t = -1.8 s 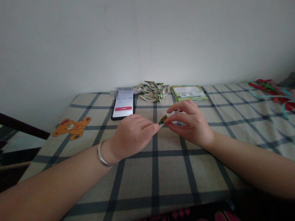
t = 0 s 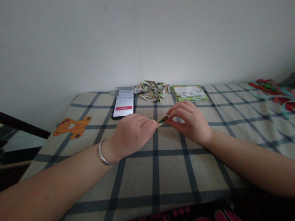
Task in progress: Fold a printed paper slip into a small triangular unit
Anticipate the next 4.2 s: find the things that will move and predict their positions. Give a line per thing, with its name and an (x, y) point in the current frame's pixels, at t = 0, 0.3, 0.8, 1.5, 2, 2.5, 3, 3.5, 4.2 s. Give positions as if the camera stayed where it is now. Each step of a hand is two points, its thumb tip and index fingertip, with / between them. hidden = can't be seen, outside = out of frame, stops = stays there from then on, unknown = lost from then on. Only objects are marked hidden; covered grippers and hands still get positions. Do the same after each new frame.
folded printed paper slip: (161, 121) (162, 121) (158, 121) (160, 114) (159, 112) (157, 114) (155, 113) (157, 115) (158, 120)
left hand: (156, 126)/(151, 130) (156, 126)/(154, 127) (155, 124)/(153, 121) (153, 122)/(153, 125) (153, 121)/(154, 112) (154, 125)/(153, 101) (154, 126)/(158, 115) (151, 129)/(162, 116) (154, 122)/(157, 118)
right hand: (167, 122)/(169, 121) (165, 123)/(164, 118) (169, 120)/(166, 121) (172, 113)/(168, 114) (171, 114)/(173, 112) (165, 125)/(158, 122) (165, 125)/(158, 120) (165, 125)/(163, 122) (171, 124)/(169, 126)

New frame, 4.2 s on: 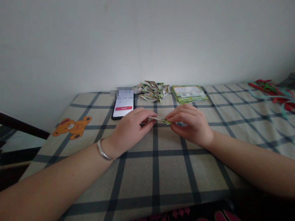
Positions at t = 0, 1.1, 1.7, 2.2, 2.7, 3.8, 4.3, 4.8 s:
left hand: (154, 121)/(157, 117) (154, 123)/(155, 120) (158, 125)/(155, 124) (155, 127)/(156, 128) (156, 127)/(155, 130) (156, 127)/(154, 131) (157, 127)/(154, 130) (155, 126)/(156, 126)
right hand: (171, 124)/(169, 126) (169, 118)/(172, 118) (167, 125)/(166, 123) (166, 124)/(165, 122) (166, 125)/(165, 123) (165, 124)/(166, 123) (165, 122)/(167, 121) (165, 122)/(165, 116)

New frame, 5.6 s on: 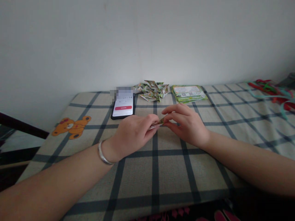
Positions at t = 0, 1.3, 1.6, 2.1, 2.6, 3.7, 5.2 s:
folded printed paper slip: (157, 124) (154, 120) (156, 118) (154, 123) (159, 124) (154, 124) (153, 123)
left hand: (158, 127)/(157, 122) (155, 123)/(154, 124) (152, 121)/(155, 122) (154, 124)/(154, 125) (154, 124)/(155, 125) (156, 125)/(156, 126) (155, 122)/(154, 125)
right hand: (165, 123)/(164, 122) (165, 120)/(163, 121) (166, 117)/(164, 119) (162, 124)/(159, 124) (164, 117)/(161, 124) (163, 124)/(162, 126) (161, 123)/(160, 123)

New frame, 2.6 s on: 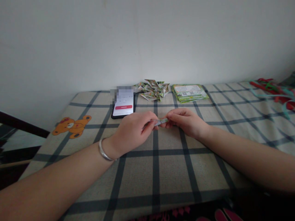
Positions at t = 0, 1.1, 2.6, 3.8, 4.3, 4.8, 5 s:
folded printed paper slip: (160, 122) (155, 122) (154, 122) (155, 119) (157, 115) (157, 116) (155, 118)
left hand: (155, 122)/(157, 124) (157, 123)/(157, 124) (156, 121)/(155, 123) (155, 118)/(156, 115) (151, 117)/(156, 111) (152, 116)/(155, 106) (155, 120)/(156, 111)
right hand: (166, 116)/(162, 123) (164, 123)/(164, 125) (162, 121)/(161, 121) (168, 123)/(162, 121) (162, 130)/(160, 121) (165, 120)/(163, 119) (164, 118)/(164, 118)

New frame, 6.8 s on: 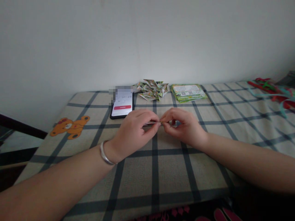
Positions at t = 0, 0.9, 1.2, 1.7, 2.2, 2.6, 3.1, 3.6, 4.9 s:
folded printed paper slip: (153, 123) (152, 126) (153, 125) (154, 121) (156, 120) (157, 118) (160, 116) (159, 116) (160, 120)
left hand: (157, 123)/(158, 124) (156, 124)/(156, 127) (154, 123)/(156, 126) (155, 121)/(156, 123) (156, 118)/(155, 117) (154, 119)/(157, 113) (157, 124)/(159, 110) (158, 125)/(159, 109) (157, 126)/(160, 111)
right hand: (164, 125)/(164, 127) (164, 128)/(163, 128) (165, 125)/(162, 125) (165, 122)/(162, 122) (161, 122)/(158, 118) (164, 116)/(162, 112) (165, 113)/(164, 109) (160, 122)/(161, 110) (165, 122)/(160, 113)

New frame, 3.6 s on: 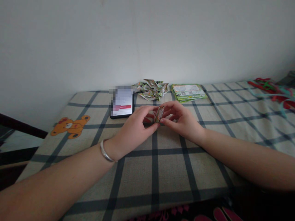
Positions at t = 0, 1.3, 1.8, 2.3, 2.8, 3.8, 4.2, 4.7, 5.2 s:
folded printed paper slip: (159, 115) (160, 120) (161, 125) (162, 127) (160, 125) (157, 127) stops
left hand: (158, 124)/(159, 108) (157, 125)/(160, 111) (156, 127)/(162, 117) (158, 128)/(164, 120) (155, 126)/(154, 120) (151, 124)/(154, 124) (151, 127)/(153, 126) (151, 126)/(153, 127) (150, 131)/(153, 127)
right hand: (160, 121)/(161, 109) (165, 121)/(159, 112) (168, 122)/(162, 118) (170, 124)/(163, 124) (166, 122)/(162, 119) (166, 127)/(159, 126) (164, 133)/(157, 131) (164, 133)/(156, 133) (165, 135)/(157, 133)

